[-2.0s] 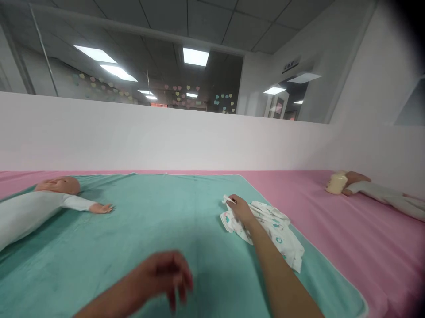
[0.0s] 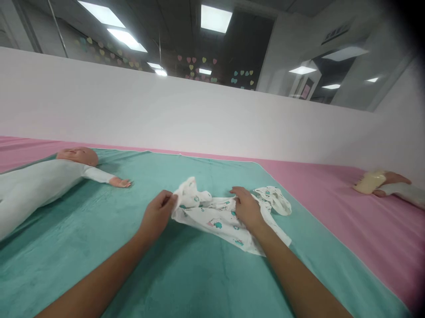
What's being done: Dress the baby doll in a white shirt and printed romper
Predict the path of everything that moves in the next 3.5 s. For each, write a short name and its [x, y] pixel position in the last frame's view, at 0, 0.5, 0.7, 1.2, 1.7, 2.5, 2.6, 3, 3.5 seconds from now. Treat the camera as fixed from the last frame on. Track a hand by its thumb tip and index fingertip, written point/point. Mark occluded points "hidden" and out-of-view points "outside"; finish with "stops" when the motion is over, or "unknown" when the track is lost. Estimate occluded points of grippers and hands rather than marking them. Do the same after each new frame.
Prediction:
white printed baby shirt: [218, 221] [192, 205] [185, 202] [188, 205] [171, 215] [312, 279] [321, 284] [200, 256] [210, 217]
left hand: [177, 195]/[175, 204] [123, 184]/[122, 184] [140, 188]/[132, 180] [181, 206]/[183, 198] [194, 210]/[198, 211] [260, 165]/[245, 192] [245, 169]/[230, 200] [231, 190]/[219, 210] [196, 200]/[204, 195]
right hand: [240, 199]/[230, 192] [249, 195]/[243, 184] [243, 194]/[241, 188] [225, 205]/[224, 206] [199, 261]/[195, 254] unknown

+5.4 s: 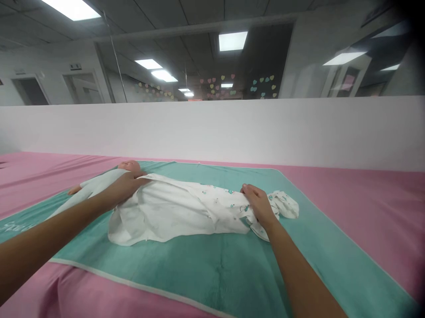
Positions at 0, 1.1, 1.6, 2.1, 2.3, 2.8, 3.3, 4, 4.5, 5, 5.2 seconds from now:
white printed baby shirt: [186, 210] [180, 215] [177, 209] [186, 235] [189, 207] [202, 196] [193, 195] [197, 197] [203, 201] stops
left hand: [155, 180]/[153, 185] [157, 176]/[154, 186] [157, 180]/[156, 187] [157, 193]/[151, 198] [172, 170]/[168, 177] [190, 202]/[193, 196] [165, 190]/[165, 188] [163, 180]/[171, 177] [166, 187]/[165, 182] [160, 191]/[168, 188] [154, 185]/[162, 179]
right hand: [244, 185]/[246, 198] [218, 203]/[219, 203] [218, 201]/[222, 215] [230, 191]/[226, 197] [221, 175]/[221, 180] [223, 190]/[223, 187] [215, 213]/[219, 201] [235, 197]/[234, 198] [230, 200]/[230, 201] [228, 202]/[228, 204] [228, 203]/[227, 204]

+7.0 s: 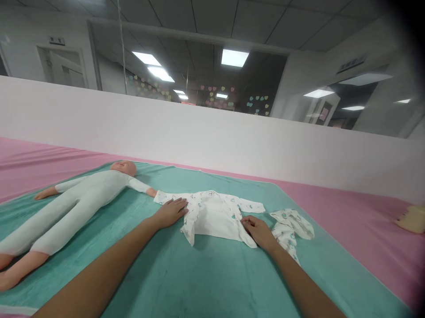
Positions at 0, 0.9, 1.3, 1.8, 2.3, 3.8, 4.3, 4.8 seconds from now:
left hand: [187, 211]/[190, 204] [188, 207]/[189, 206] [200, 220]/[202, 213] stops

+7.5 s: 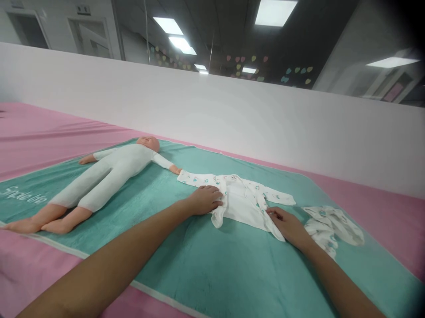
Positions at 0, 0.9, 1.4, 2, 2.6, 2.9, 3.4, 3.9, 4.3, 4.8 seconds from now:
left hand: [222, 203]/[223, 198] [222, 203]/[223, 198] [214, 193]/[217, 187] [204, 186]/[203, 180] stops

